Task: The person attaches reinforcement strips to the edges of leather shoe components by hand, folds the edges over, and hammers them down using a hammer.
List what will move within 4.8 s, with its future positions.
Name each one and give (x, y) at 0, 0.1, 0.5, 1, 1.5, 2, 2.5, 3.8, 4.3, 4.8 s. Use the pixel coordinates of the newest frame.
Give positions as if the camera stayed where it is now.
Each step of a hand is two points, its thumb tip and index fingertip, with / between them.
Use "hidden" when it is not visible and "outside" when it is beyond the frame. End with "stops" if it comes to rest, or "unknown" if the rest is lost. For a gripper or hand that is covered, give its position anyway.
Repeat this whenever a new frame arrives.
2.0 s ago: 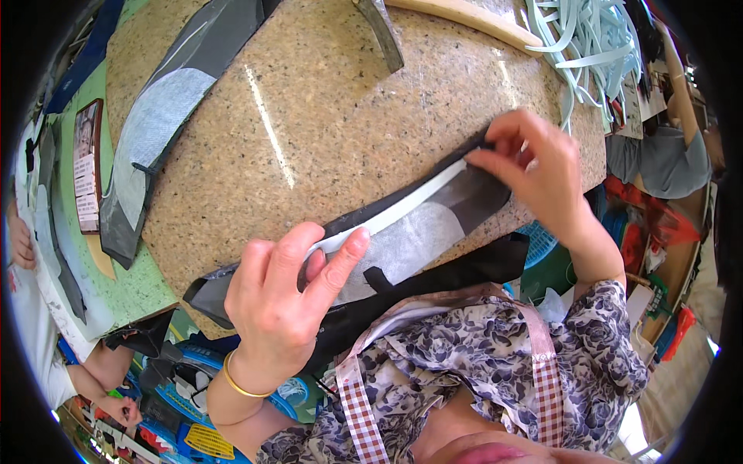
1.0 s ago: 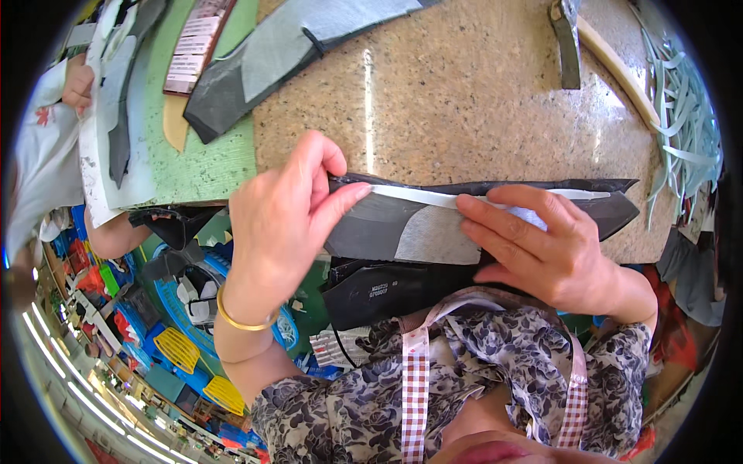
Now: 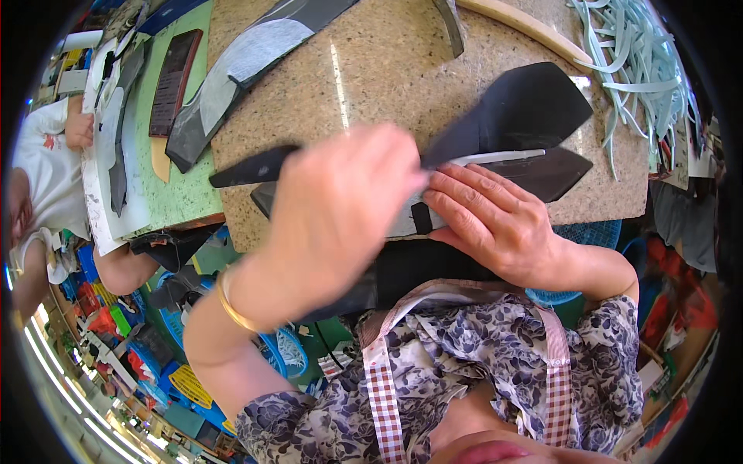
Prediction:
black leather shoe piece with grey lining: (427, 200) (419, 195) (410, 210) (410, 204) (411, 200) (420, 197) (392, 209) (413, 196) (405, 198) (377, 290)
pale blue reinforcement strip: (464, 160) (494, 164) hidden hidden hidden hidden hidden hidden hidden hidden
left hand: (407, 183)/(395, 164) (405, 219)/(398, 209) (413, 235)/(437, 197) (456, 236)/(449, 233) (450, 233)/(465, 202) (289, 208)/(255, 142) (296, 193)/(313, 166) (379, 234)/(419, 204) (393, 244)/(413, 232) (306, 153)/(318, 132)
right hand: (447, 231)/(435, 192) (455, 236)/(443, 202) (524, 231)/(514, 211) (538, 214)/(525, 193) (517, 227)/(536, 145) (393, 219)/(370, 163) (397, 234)/(362, 195) (477, 224)/(452, 200) (516, 224)/(516, 170) (465, 271)/(451, 251)

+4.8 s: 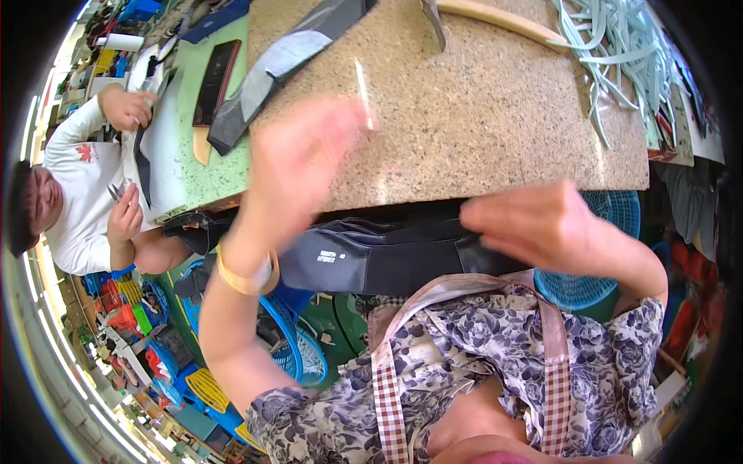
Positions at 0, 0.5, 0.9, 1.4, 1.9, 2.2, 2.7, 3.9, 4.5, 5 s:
black leather shoe piece with grey lining: (406, 255) (429, 261) stops
black leather shoe piece with grey lining: (276, 64) (309, 128) (363, 167) (369, 172) (373, 174) (359, 190) (374, 180) (389, 207) (387, 215) (393, 216)
hammer with wooden handle: (482, 14) (482, 14) (482, 14) (482, 14) (482, 14) (482, 14) (482, 14) (552, 180) (540, 204) (542, 200)
left hand: (345, 133)/(353, 119) (323, 96)/(319, 84) (432, 149)/(439, 134) (410, 158)/(421, 145) (418, 158)/(421, 145) (426, 171)/(425, 151) (430, 146)/(438, 124) (458, 188)/(473, 170) (450, 197)/(461, 183) (434, 209)/(445, 189)
right hand: (486, 239)/(471, 218) (422, 53)/outside (496, 156)/(489, 120) (488, 183)/(477, 168) (492, 197)/(478, 170) (484, 168)/(456, 134) (485, 179)/(453, 144) (533, 190)/(518, 163) (529, 198)/(516, 170) (521, 207)/(501, 174)

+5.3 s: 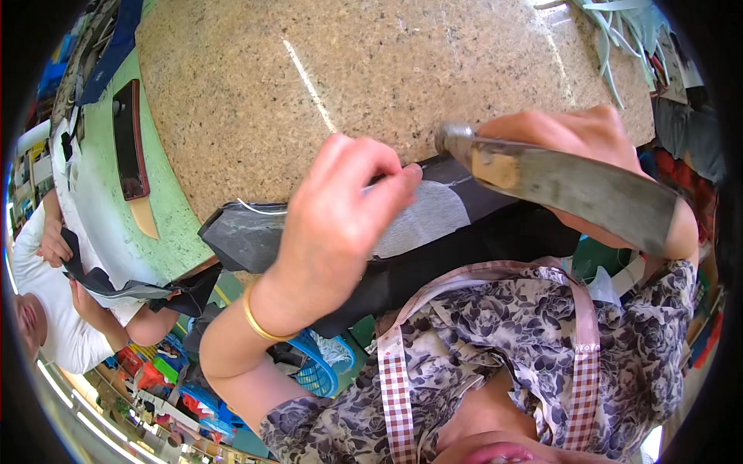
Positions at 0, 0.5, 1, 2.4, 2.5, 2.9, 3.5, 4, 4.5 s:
black leather shoe piece with grey lining: (377, 220) (390, 214) (356, 240) (404, 212) (402, 212) (381, 228) (460, 174) (469, 199) (402, 219)
hammer with wooden handle: (534, 176) (512, 202) (458, 239) (483, 221) (473, 221) (432, 215) outside outside outside
left hand: (400, 204)/(409, 179) (369, 215)/(376, 180) (325, 224)/(334, 205) (357, 224)/(364, 202) (349, 225)/(355, 204) (361, 235)/(357, 214) (411, 231)/(455, 165) (419, 249)/(414, 150) (432, 155)/(404, 23)
right hand: (517, 191)/(489, 150) (488, 207)/(466, 164) (454, 222)/(406, 193) (464, 216)/(433, 183) (460, 216)/(431, 183) (426, 225)/(402, 190) outside unknown

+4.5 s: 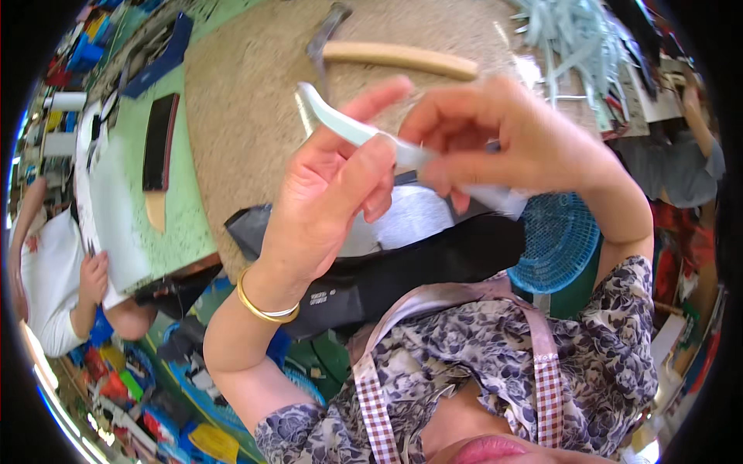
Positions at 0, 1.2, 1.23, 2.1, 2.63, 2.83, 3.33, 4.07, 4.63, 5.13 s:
black leather shoe piece with grey lining: (377, 220) (410, 225) (401, 229) (390, 228) (381, 238) (378, 234) (354, 234) (392, 210) (387, 222) (384, 210)
pale blue reinforcement strip: (406, 151) (422, 204) (419, 207) (375, 211) (369, 223) (369, 215) (339, 182) (459, 173) hidden hidden
left hand: (397, 176)/(390, 101) (356, 239)/(392, 214) (355, 242)/(391, 217) (354, 228)/(319, 196) (297, 233)/(281, 222) (288, 221)/(266, 202) (355, 292)/(352, 287) (384, 246)/(381, 225) (418, 246)/(419, 230) (449, 236)/(437, 222)
right hand: (442, 164)/(424, 139) (495, 170)/(506, 153) (497, 166)/(511, 147) (414, 229)/(382, 207) (425, 249)/(388, 228) (432, 262)/(385, 226) (459, 206)/(432, 177) (439, 248)/(426, 222) (498, 219)/(484, 203) (508, 188)/(497, 151)

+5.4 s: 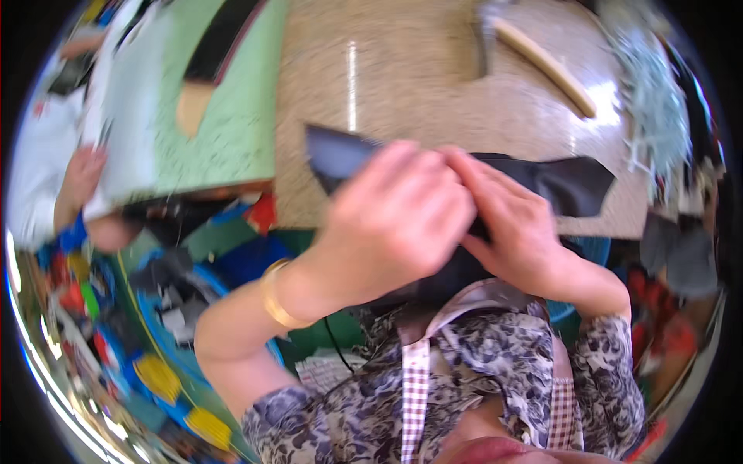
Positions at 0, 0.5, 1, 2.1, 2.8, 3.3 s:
black leather shoe piece with grey lining: (464, 191) (488, 197) (483, 202) (480, 202) (430, 275) (436, 281)
left hand: (435, 215)/(449, 195) (385, 157)/(416, 124) (408, 247)/(448, 199) (456, 235)/(482, 217) (426, 295)/(449, 269) (429, 301)/(455, 280)
right hand: (460, 231)/(454, 151) (476, 229)/(459, 188) (465, 252)/(446, 198) (514, 251)/(504, 223) (496, 274)/(502, 236) (444, 208)/(426, 173)

